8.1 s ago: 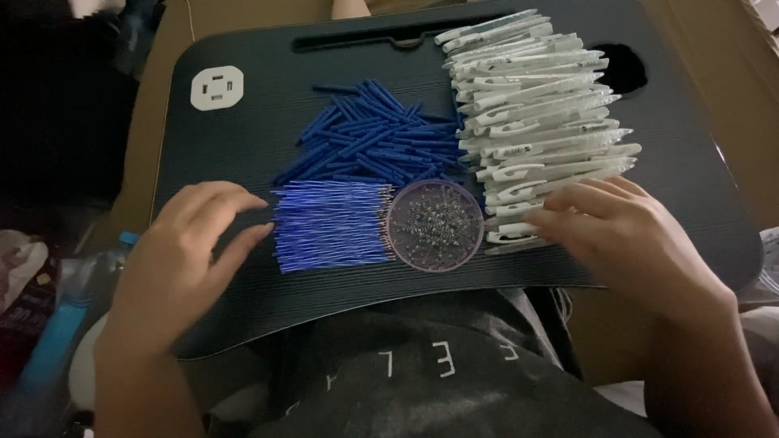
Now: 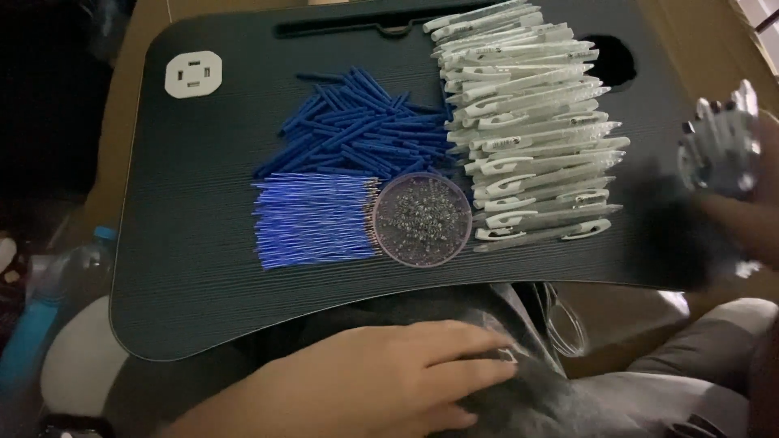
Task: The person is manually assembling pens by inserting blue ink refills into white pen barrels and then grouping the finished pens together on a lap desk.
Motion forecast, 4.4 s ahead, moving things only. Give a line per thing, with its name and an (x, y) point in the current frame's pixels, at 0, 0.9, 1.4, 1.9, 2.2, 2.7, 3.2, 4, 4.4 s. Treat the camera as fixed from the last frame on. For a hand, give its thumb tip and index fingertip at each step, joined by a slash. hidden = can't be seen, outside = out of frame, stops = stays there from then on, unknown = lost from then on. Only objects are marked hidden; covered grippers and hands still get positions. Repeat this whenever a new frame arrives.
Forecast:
bunch of assembled pens: (728, 164) (678, 184) stops
white and clear pen: hidden hidden (742, 185) (708, 276) (569, 315) (566, 334) (659, 265) (648, 197) (567, 192)
blue pen plunger: hidden hidden hidden hidden (433, 357) (436, 314) (370, 118) hidden hidden
blue ink refill: hidden hidden hidden hidden hidden hidden (515, 226) (399, 211) (328, 218)
left hand: (462, 424)/(513, 372) (407, 431)/(451, 368) (394, 426)/(438, 366) (419, 387)/(438, 345) (443, 367)/(437, 349) (436, 324)/(415, 333) (353, 122)/(334, 139) (317, 235)/(335, 240) (266, 229)/(274, 215)
right hand: (675, 190)/(708, 121) (711, 182)/(722, 124) (738, 177)/(738, 145) (727, 278)/(752, 261) (546, 318)/(578, 316) (513, 336)/(463, 305) (602, 239)/(558, 236) (536, 183)/(539, 201) (479, 190)/(481, 197)

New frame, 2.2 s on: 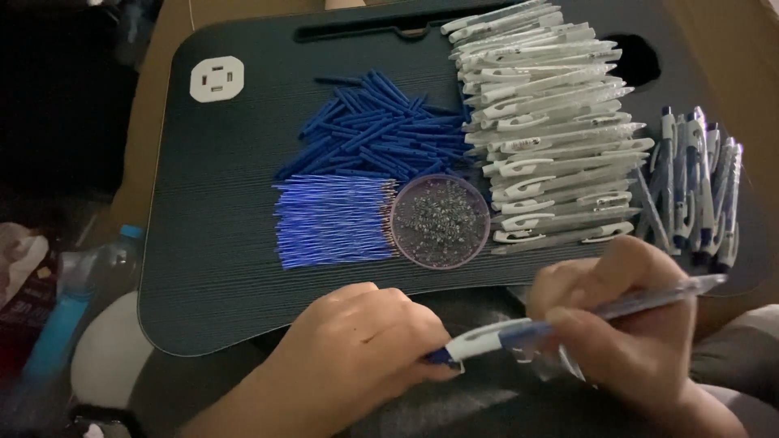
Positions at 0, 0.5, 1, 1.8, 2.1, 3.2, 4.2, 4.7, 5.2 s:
white and clear pen: (578, 316) (575, 335) (672, 267) (661, 199) (579, 194) (710, 134) hidden hidden hidden
blue pen plunger: (441, 355) (444, 313) (382, 119) hidden hidden hidden hidden hidden hidden
blue ink refill: hidden hidden (524, 227) (409, 211) (340, 217) hidden hidden hidden hidden
white and clear pen: hidden hidden hidden hidden hidden hidden hidden (577, 293) (538, 294)
blue pen plunger: hidden hidden hidden hidden hidden hidden hidden (444, 309) (419, 314)
left hand: (450, 366)/(444, 348) (444, 323)/(423, 331) (365, 123)/(346, 140) (329, 234)/(346, 238) (280, 228)/(287, 213) (262, 234)/(262, 207) (315, 261)/(323, 230) (427, 342)/(428, 316) (425, 321)/(416, 312)
right hand: (553, 318)/(587, 317) (520, 336)/(471, 304) (613, 240)/(568, 237) (546, 184)/(549, 201) (490, 191)/(492, 198) (688, 131)/(697, 107) unknown

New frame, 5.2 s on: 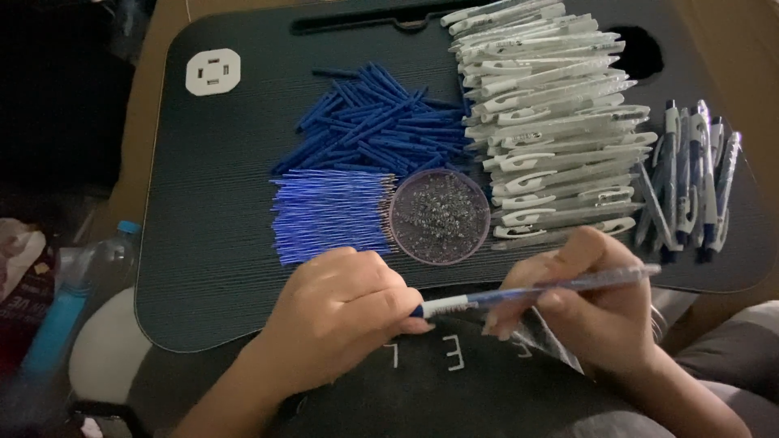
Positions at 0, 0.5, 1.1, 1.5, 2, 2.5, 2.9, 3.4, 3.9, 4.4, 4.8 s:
white and clear pen: (538, 291) (573, 296) (692, 247) (697, 241) (627, 258) (594, 222) (680, 148) (573, 117) (593, 136) (565, 154) hidden
blue pen plunger: (417, 311) (414, 305) (415, 164) (415, 104) (433, 82) stops
blue ink refill: hidden hidden (526, 212) (533, 200) (450, 258) (333, 222) hidden hidden hidden hidden hidden
left hand: (424, 318)/(415, 309) (390, 311)/(395, 315) (338, 170)/(338, 176) (415, 123)/(397, 108) (422, 263)/(410, 259) (276, 229)/(272, 225) (276, 218)/(270, 212) (280, 224)/(277, 209) stops
right hand: (544, 299)/(549, 294) (575, 317)/(535, 291) (667, 245)/(632, 235) (633, 238)/(630, 228) (540, 261)/(521, 260) (501, 218)/(484, 210) (577, 164)/(613, 167) (630, 119)/(636, 106) (651, 115)/(656, 82) (626, 171)/(608, 172) (625, 349)/(603, 317)

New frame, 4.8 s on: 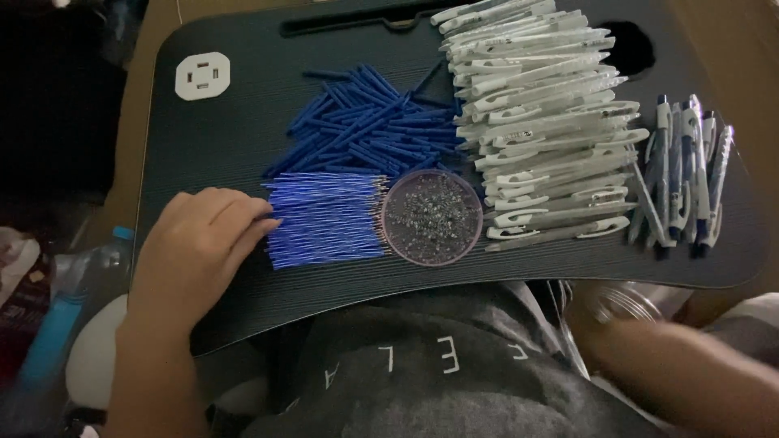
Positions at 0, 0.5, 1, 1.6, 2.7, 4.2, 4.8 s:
white pen barrel: hidden hidden hidden (589, 186) (561, 145) hidden hidden
left hand: (272, 227)/(268, 210) (272, 229)/(267, 212) (272, 230)/(266, 213) (273, 235)/(269, 215) (261, 227)/(253, 204) (322, 298)/(333, 266) (428, 332)/(417, 324)
right hand: (621, 344)/(600, 313) (567, 366)/(566, 358) (572, 368)/(596, 369) (614, 207)/(591, 183) (594, 151)/(594, 137) outside (531, 304)/(533, 307)

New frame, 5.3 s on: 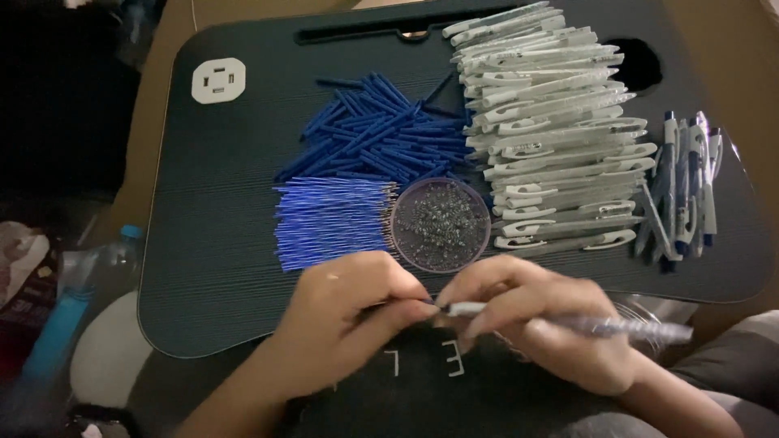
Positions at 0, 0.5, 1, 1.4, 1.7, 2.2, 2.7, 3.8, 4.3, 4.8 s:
white and clear pen: (570, 322) (677, 217) (686, 231) (660, 201) (615, 191) (707, 80) (587, 111) hidden hidden hidden
blue pen plunger: (436, 309) (409, 121) hidden hidden hidden hidden hidden hidden hidden hidden
blue ink refill: hidden (598, 185) (521, 206) (412, 211) (338, 215) hidden hidden hidden hidden hidden
white and clear pen: hidden hidden hidden hidden hidden hidden hidden (724, 163) (772, 151) hidden
left hand: (424, 304)/(422, 309) (394, 129)/(382, 132) (467, 180)/(479, 169) (342, 233)/(340, 229) (282, 219)/(278, 215) (280, 219)/(276, 198) (276, 219)/(271, 195) (275, 222)/(268, 196) (295, 238)/(293, 209) (402, 341)/(415, 305)
right hand: (525, 322)/(480, 337) (712, 204)/(685, 228) (641, 219)/(594, 234) (610, 201)/(572, 228) (511, 192)/(484, 198) (629, 105)/(644, 87) (628, 117)/(625, 95) (707, 169)/(734, 151) (761, 139)/(763, 148) (655, 275)/(605, 300)

